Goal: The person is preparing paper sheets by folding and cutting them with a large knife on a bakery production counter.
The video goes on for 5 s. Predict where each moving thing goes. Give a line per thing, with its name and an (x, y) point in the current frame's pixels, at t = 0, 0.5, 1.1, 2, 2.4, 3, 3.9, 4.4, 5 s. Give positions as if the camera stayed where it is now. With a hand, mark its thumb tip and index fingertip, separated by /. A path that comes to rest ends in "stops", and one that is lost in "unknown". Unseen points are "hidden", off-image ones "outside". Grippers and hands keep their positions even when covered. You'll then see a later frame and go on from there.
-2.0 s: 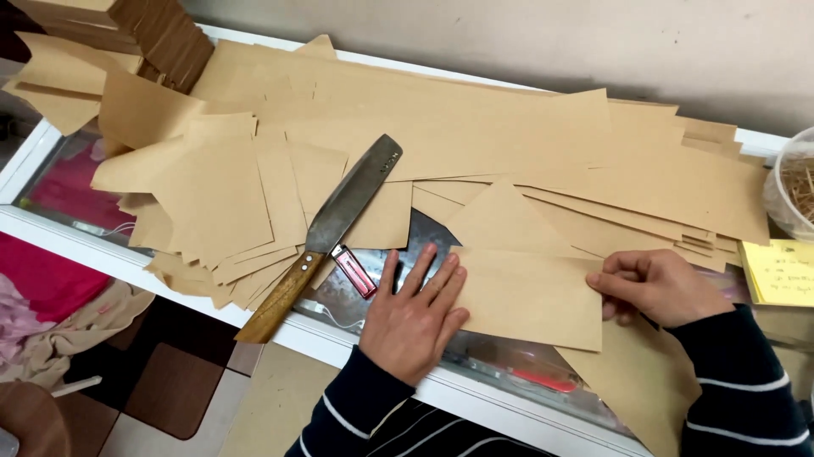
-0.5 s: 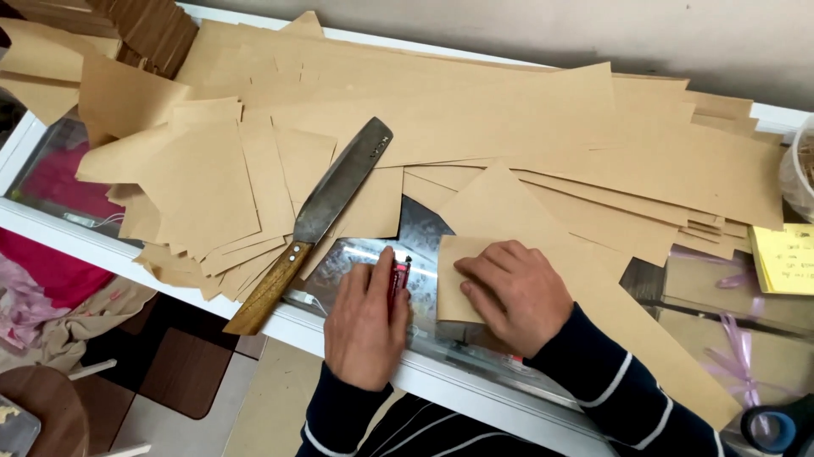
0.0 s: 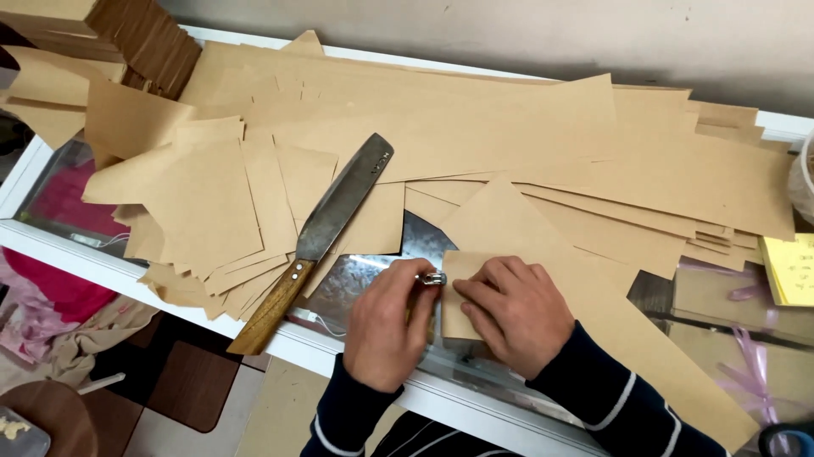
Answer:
red lighter: (430, 279) (436, 266) (440, 260) (438, 265) (436, 284) (432, 300) (415, 305) (439, 238) (433, 328)
left hand: (431, 286)/(432, 276) (440, 276)/(440, 258) (442, 270)/(441, 252) (440, 281)/(440, 266) (438, 298)/(440, 282) (435, 315)/(438, 304) (424, 319)/(430, 303) (437, 247)/(440, 231) (432, 333)/(433, 329)

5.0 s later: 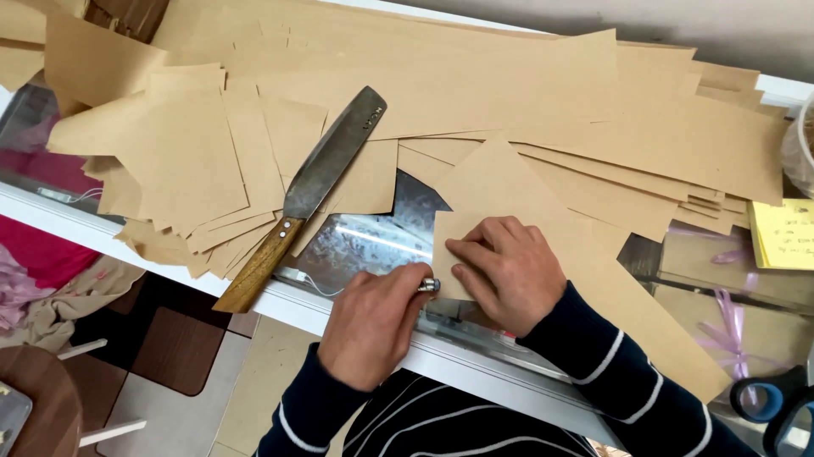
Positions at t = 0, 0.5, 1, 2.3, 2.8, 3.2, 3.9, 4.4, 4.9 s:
large knife with wooden handle: (308, 193) (308, 193) (308, 193) (308, 193) (306, 197) (308, 194) (353, 246) (353, 248) (391, 242)
red lighter: (427, 286) (385, 264) (357, 240) stops
folded brown paper sheet: (505, 258) (504, 259) (517, 265) (475, 276) (537, 235) (543, 231) (583, 218) (579, 226) (547, 233)
left hand: (426, 292)/(426, 288) (386, 270)/(375, 225) (383, 247)/(356, 202) (417, 241)/(412, 251) (307, 240)/(283, 217) (301, 246)/(272, 211) (343, 289)/(311, 261) (341, 287)/(312, 260) (379, 279)/(348, 257)
right hand: (456, 266)/(449, 246) (479, 263)/(495, 205) (507, 241)/(524, 220) (464, 285)/(475, 292) (534, 232)/(520, 230) (548, 234)/(530, 222) (590, 222)/(567, 220) (587, 226)/(565, 223) (554, 240)/(542, 235)

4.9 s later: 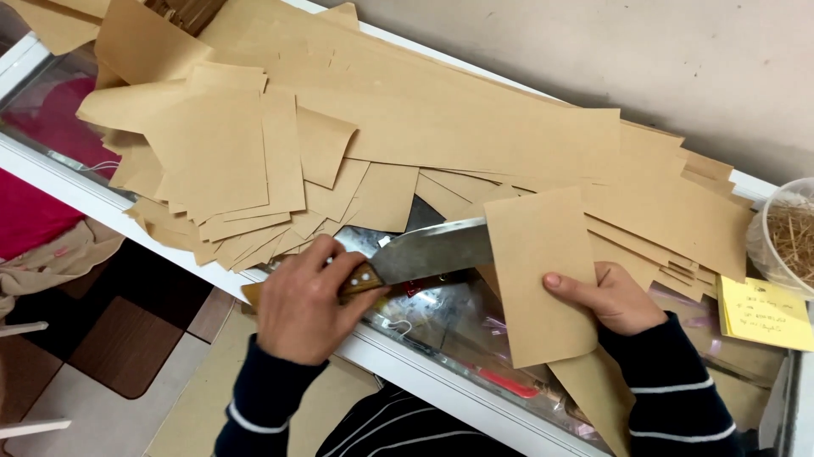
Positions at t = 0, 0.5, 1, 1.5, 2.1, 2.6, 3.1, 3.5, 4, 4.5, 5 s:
large knife with wooden handle: (401, 260) (437, 258) (415, 263) (427, 263) (436, 265) (429, 269) (394, 268) (440, 268) (413, 270) (432, 267) (436, 270)
folded brown paper sheet: (543, 275) (518, 290) (531, 289) (530, 291) (522, 296) (520, 297) (530, 293) (517, 302) (526, 296) (522, 300) (519, 300)
left hand: (387, 293)/(360, 267) (412, 290)/(400, 256) (387, 297)/(373, 264) (394, 297)/(381, 263) (410, 299)/(400, 263) (398, 301)/(386, 269) (367, 300)/(354, 271) (420, 299)/(407, 268) (387, 300)/(373, 271) (402, 297)/(390, 265) (422, 299)/(397, 267)
right hand: (550, 282)/(537, 277) (512, 296)/(520, 304) (525, 294)/(532, 301) (527, 297)/(533, 302) (521, 304)/(526, 308) (514, 303)/(519, 303) (525, 299)/(528, 302) (514, 309)/(519, 311) (520, 301)/(526, 304) (518, 305)/(523, 309) (532, 307)/(519, 311)

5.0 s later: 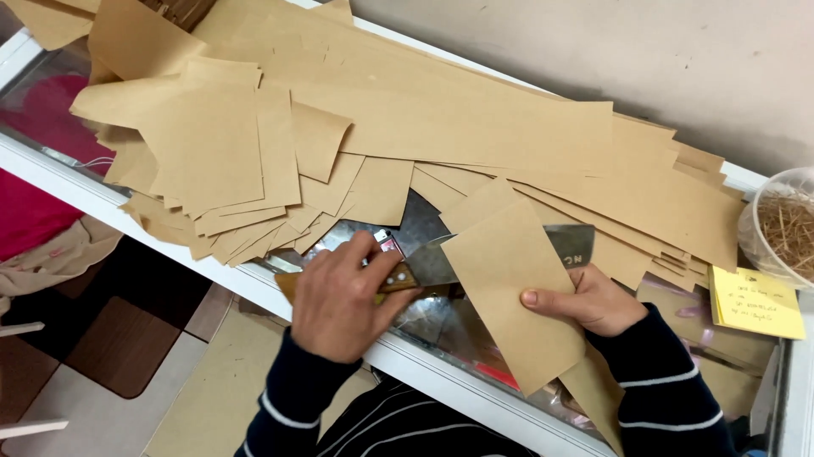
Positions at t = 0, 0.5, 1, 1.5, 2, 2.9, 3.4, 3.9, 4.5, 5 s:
large knife with wooden handle: (432, 264) (382, 260) (437, 260) (401, 263) (428, 259) (415, 253) (356, 206) (365, 202) stops
folded brown paper sheet: (515, 293) (522, 290) (514, 296) (518, 296) (507, 308) (504, 313) (520, 262) (516, 252) (402, 198) (213, 159)
long brown paper strip: (590, 387) (590, 387) (590, 387) (590, 387) (590, 387) (590, 387) (590, 387) (590, 387) (590, 387) (523, 281)
left hand: (418, 292)/(394, 261) (368, 291)/(344, 257) (424, 288)/(411, 259) (378, 295)/(365, 264) (408, 291)/(397, 259) (389, 288)/(374, 252) (345, 246)/(322, 216) (415, 248)/(385, 201) (375, 229)/(366, 208) (212, 191)/(155, 155)
right hand: (527, 300)/(515, 305) (537, 295)/(524, 295) (514, 303)/(521, 305) (517, 301)/(526, 307) (503, 310)/(514, 317) (510, 318)/(505, 319) (536, 265)/(513, 264) (539, 255)/(513, 247) (557, 248)/(533, 237) (508, 272)/(552, 223)

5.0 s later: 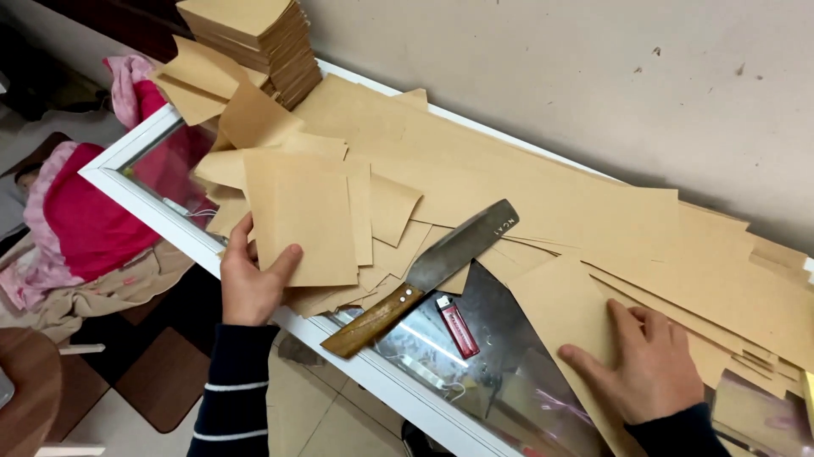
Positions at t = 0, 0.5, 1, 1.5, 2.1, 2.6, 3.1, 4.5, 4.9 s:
folded brown paper sheet: (301, 218) (327, 220) stops
long brown paper strip: (598, 368) (656, 348) (679, 325) (676, 348) (572, 278) (601, 277) (616, 298) (612, 296) (608, 297)
left hand: (299, 247)/(258, 212) (455, 274)/(441, 236) (541, 318)/(508, 263) (545, 331)/(515, 283) (417, 248)/(420, 251) (491, 307)/(498, 261) (572, 375)/(591, 333) (510, 322)/(517, 282) (512, 323)/(517, 283)
right hand: (568, 350)/(613, 304) (563, 347)/(609, 281) (616, 334)/(622, 292) (613, 335)/(610, 318) (602, 375)/(600, 379) (611, 345)/(625, 369) (616, 340)/(599, 350) (609, 348)/(621, 369) (609, 350)/(623, 371)

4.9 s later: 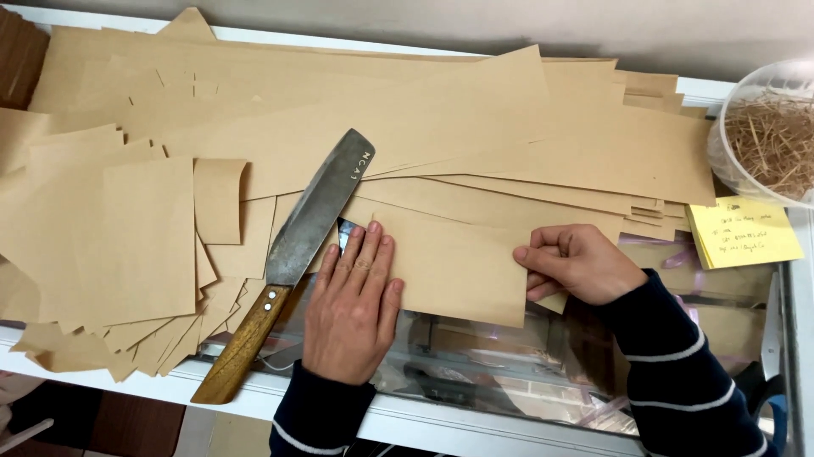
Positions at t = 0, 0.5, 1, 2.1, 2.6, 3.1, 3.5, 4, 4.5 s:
red lighter: hidden hidden hidden hidden hidden (363, 390) (373, 361) (464, 314) (460, 246)
long brown paper strip: (445, 272) (458, 269) (470, 270) (498, 271) (488, 273) (492, 271) stops
left hand: (399, 282)/(389, 236) (413, 289)/(403, 240) (413, 294)/(410, 242) (443, 298)/(436, 250) (447, 302)/(436, 251) (358, 322)/(358, 275) (361, 342)/(355, 310) (405, 272)/(405, 254) (412, 241)/(411, 229)
right hand: (514, 254)/(531, 271) (529, 250)/(545, 268) (538, 249)/(553, 267) (563, 245)/(581, 264) (460, 264)/(444, 237) (439, 281)/(428, 251) (433, 293)/(424, 260) stops

